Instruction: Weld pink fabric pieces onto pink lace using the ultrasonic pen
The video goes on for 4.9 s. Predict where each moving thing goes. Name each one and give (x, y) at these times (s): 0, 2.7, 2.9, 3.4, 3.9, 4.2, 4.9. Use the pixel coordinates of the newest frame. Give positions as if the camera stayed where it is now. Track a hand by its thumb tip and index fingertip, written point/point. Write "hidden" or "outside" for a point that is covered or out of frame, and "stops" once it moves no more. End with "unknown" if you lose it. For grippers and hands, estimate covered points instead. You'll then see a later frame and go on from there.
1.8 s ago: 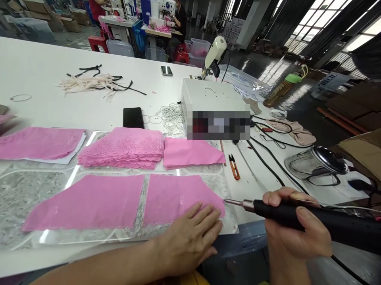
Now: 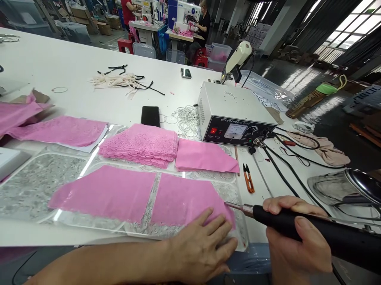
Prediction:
layered pink fabric and lace panel: (186, 199) (100, 208) (90, 211) (79, 214) (75, 216) (74, 209) (26, 138)
left hand: (232, 272)/(236, 241) (69, 186)/(75, 187) (64, 191)/(71, 191) (58, 200)/(63, 200) (49, 214)/(63, 202) (48, 206)/(62, 208) (28, 115)/(31, 108)
right hand: (296, 219)/(294, 214) (156, 235)/(156, 227) (140, 227)/(139, 220) (131, 229)/(128, 227) (133, 230)/(128, 225) (135, 216)/(134, 222) (79, 131)/(89, 134)

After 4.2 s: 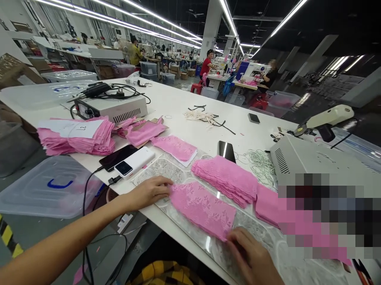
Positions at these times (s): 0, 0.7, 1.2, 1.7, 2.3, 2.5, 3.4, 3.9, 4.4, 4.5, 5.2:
layered pink fabric and lace panel: (202, 207) (174, 146) (175, 149) (180, 150) (177, 146) stops
pink lace piece: hidden hidden hidden hidden (224, 166) (225, 168) (195, 198) (199, 199) stops
pink lace piece: hidden hidden hidden hidden hidden hidden hidden (219, 168) (222, 173) (231, 173) (313, 252)
left hand: (168, 192)/(170, 197) (166, 129)/(167, 124) (160, 141)/(163, 137) (160, 149)/(161, 150) (209, 170)/(210, 167) (209, 167)/(211, 163) (175, 182)/(175, 185) (207, 171)/(208, 167) (220, 161)/(222, 163) (229, 168)/(225, 166) (255, 232)/(256, 233)
right hand: (231, 239)/(227, 243) (191, 147)/(193, 150) (183, 163)/(186, 163) (183, 166)/(185, 164) (234, 181)/(231, 181) (233, 180)/(230, 181) (223, 210)/(215, 209) (223, 181)/(220, 180) (222, 162)/(220, 162) (233, 158)/(231, 158) (348, 270)/(344, 274)

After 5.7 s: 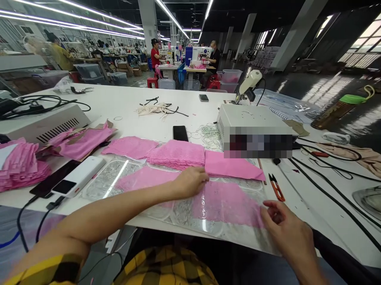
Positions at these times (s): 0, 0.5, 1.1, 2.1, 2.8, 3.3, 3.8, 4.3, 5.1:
plain pink fabric piece: hidden (227, 165) (227, 170) (233, 198) (220, 189) (221, 189) (221, 189) (221, 188) (194, 175)
left hand: (204, 181)/(205, 183) (214, 171)/(213, 165) (208, 179)/(207, 182) (208, 206)/(207, 212) (257, 213)/(254, 217) (259, 218)/(257, 219) (257, 211)/(256, 218) (253, 207)/(255, 216) (182, 158)/(177, 163)
right hand: (260, 205)/(262, 205) (238, 177)/(237, 179) (240, 184)/(237, 181) (268, 216)/(261, 210) (268, 216)/(261, 208) (268, 216)/(263, 208) (268, 214)/(264, 208) (272, 215)/(270, 208) (239, 214)/(238, 205)

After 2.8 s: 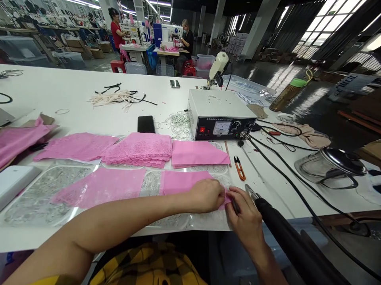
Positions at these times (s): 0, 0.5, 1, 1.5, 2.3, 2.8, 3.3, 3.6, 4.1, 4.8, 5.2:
plain pink fabric piece: (186, 182) (186, 183) (185, 182) (185, 181) (150, 173) (95, 195) (97, 197) (94, 200) (108, 197) (97, 198) (101, 188)
left hand: (221, 199)/(220, 202) (223, 203)/(222, 204) (221, 197)/(221, 203) (218, 193)/(220, 201) (138, 155)/(133, 162) (75, 184)/(75, 189) (65, 196)/(73, 202) (60, 204)/(70, 202) (91, 207)/(105, 192) (81, 201)/(97, 187) (91, 204)/(103, 185)
right hand: (230, 199)/(225, 193) (230, 199)/(226, 193) (230, 198)/(226, 193) (233, 199)/(231, 192) (200, 206)/(201, 196) (145, 196)/(149, 193) (143, 183)/(150, 185) (138, 184)/(145, 181) (142, 194)/(147, 187) (129, 211)/(128, 216) (138, 194)/(136, 187)

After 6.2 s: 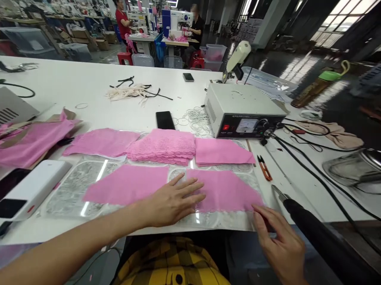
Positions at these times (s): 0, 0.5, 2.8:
black ultrasonic welding pen: (318, 235) (318, 235) (375, 248)
left hand: (195, 211)/(205, 196) (196, 210)/(209, 196) (239, 214)/(248, 208)
right hand: (257, 214)/(252, 206) (268, 213)/(262, 202) outside

